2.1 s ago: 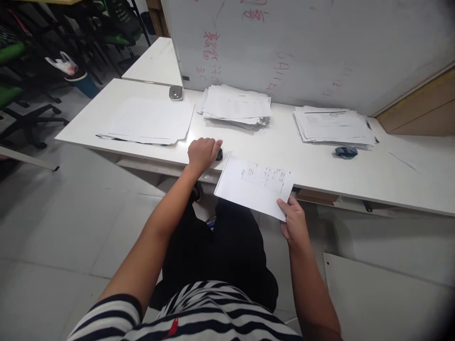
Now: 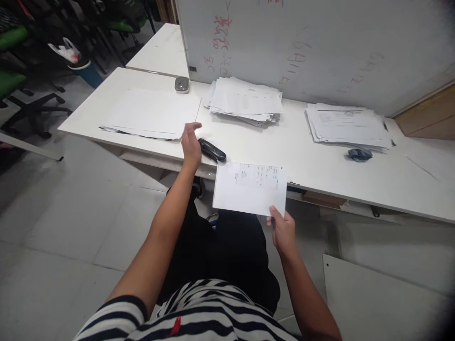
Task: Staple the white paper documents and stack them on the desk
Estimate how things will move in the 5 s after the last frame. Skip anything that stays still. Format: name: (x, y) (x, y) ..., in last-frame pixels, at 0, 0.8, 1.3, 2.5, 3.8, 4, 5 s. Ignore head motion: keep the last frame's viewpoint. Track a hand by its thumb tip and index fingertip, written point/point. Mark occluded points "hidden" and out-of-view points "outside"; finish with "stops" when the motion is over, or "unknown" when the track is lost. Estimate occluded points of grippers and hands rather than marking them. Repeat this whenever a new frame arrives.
white papers with printed table: (250, 188) (288, 180) (266, 78) (260, 94) stops
white printed paper set: hidden hidden hidden (352, 115) (334, 113) (332, 113) (332, 107)
left hand: (201, 124)/(206, 126) (216, 131)/(216, 146) stops
right hand: (271, 206)/(270, 211) (296, 205)/(293, 209) (280, 86)/(276, 96) (319, 126)/(323, 123) (320, 126)/(334, 124) (322, 126)/(331, 124) (336, 122)/(333, 123)

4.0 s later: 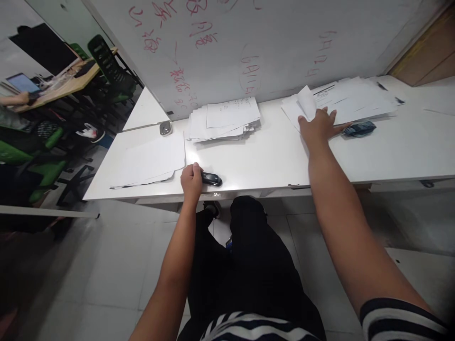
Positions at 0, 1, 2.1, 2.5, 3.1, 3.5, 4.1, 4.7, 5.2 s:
white printed paper set: (307, 102) (304, 98) (260, 161) (259, 162) (257, 162) (258, 160) (258, 156) (271, 175) (259, 166)
left hand: (194, 164)/(202, 173) (195, 164)/(202, 173) (248, 162)/(249, 160) (246, 163)/(248, 159) (244, 163)/(246, 160) (248, 162)/(248, 160) (244, 161)/(248, 160) (244, 181)/(250, 171) (240, 170)/(238, 163)
right hand: (302, 118)/(312, 112) (315, 110)/(314, 111) (299, 122)/(301, 119) (304, 121)/(303, 123) (307, 131)/(305, 117) (317, 116)/(318, 103) (250, 192)/(238, 180) (297, 173)/(337, 117) (281, 162)/(289, 136)

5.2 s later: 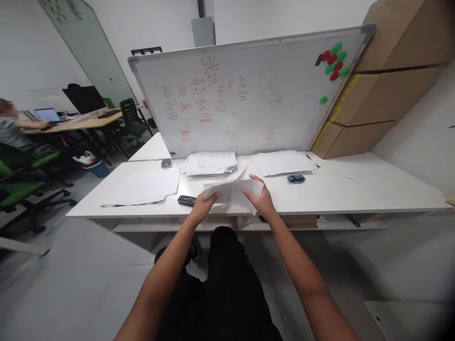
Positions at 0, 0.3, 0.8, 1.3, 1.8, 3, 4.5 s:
white printed paper set: (232, 192) (230, 197) (236, 196) (235, 244) (229, 235) (218, 236) (217, 231)
left hand: (218, 193)/(218, 191) (218, 198)/(219, 195) (221, 198)/(221, 198) (197, 191)/(197, 197) (192, 187)/(196, 201) (211, 184)/(209, 186) (218, 192)/(214, 184)
right hand: (244, 190)/(251, 176) (246, 195)/(250, 175) (248, 196)/(248, 195) (248, 246)/(249, 247) (238, 239)/(241, 237) (228, 247)/(229, 242) (220, 240)/(220, 242)

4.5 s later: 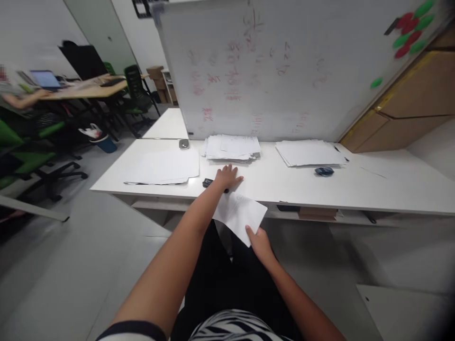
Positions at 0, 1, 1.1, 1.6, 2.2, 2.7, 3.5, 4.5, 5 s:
black stapler: (212, 184) (218, 181) (218, 179) (218, 173) (219, 170) (224, 169) (225, 169) (219, 169) (221, 174)
white printed paper set: (239, 214) (247, 212) (261, 214) (255, 133) (238, 143) stops
white papers with round mark: hidden hidden hidden hidden (307, 149) (309, 149) (306, 144) (272, 174) (257, 198)
left hand: (242, 176)/(236, 168) (223, 183)/(215, 181) (223, 181)/(215, 179) (224, 169)/(215, 172) (223, 168)/(215, 173) (222, 168)/(215, 173) (222, 168)/(215, 172) (222, 168)/(216, 167) (228, 208)/(229, 205)
right hand: (246, 224)/(243, 225) (264, 225)/(262, 221) (277, 229)/(275, 226) (268, 138)/(268, 142) (285, 148)/(291, 142) (295, 157)/(299, 151) (310, 153)/(317, 145) (289, 190)/(297, 183) (281, 204)/(282, 200)

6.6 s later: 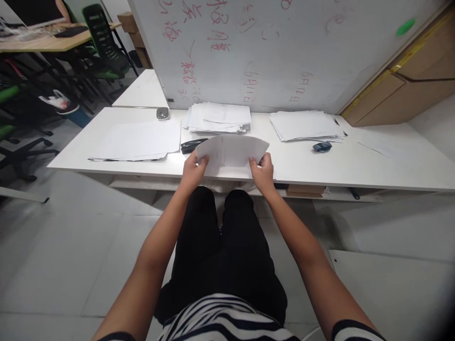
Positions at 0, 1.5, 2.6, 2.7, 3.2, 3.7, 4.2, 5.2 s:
black stapler: (192, 146) (197, 150) stops
white papers with round mark: (232, 154) (235, 176) (222, 173) (222, 175) (224, 174) (229, 176) (253, 173) (223, 115)
left hand: (208, 156)/(208, 152) (196, 138)/(199, 150) (198, 138)/(198, 152) (199, 139)/(197, 152) (202, 142)/(198, 151) (198, 140)/(200, 150) (197, 139)/(199, 151) (196, 141)/(196, 151)
right hand: (251, 159)/(256, 161) (247, 183)/(250, 180) (236, 181)/(238, 178) (235, 181)/(237, 178) (235, 180)/(237, 177) (245, 180)/(245, 181) (270, 180)/(271, 178) (278, 124)/(288, 117)

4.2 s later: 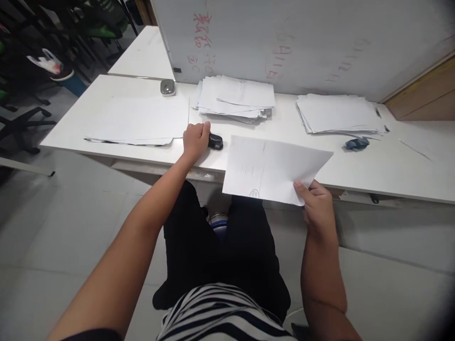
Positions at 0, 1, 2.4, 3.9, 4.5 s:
black stapler: (212, 141) (210, 139) (212, 138) (214, 140) (192, 143)
white papers with round mark: (272, 170) (240, 92) stops
white papers with printed text: hidden (341, 110) (326, 109) (331, 97) (253, 161)
left hand: (208, 123)/(209, 137) (207, 124)/(205, 137) (207, 123)/(208, 136) (220, 137)/(219, 131) (213, 158)/(203, 158)
right hand: (293, 182)/(293, 177) (306, 109)/(320, 100) (309, 118)/(319, 116) (338, 117)/(322, 105) (312, 163)/(287, 146)

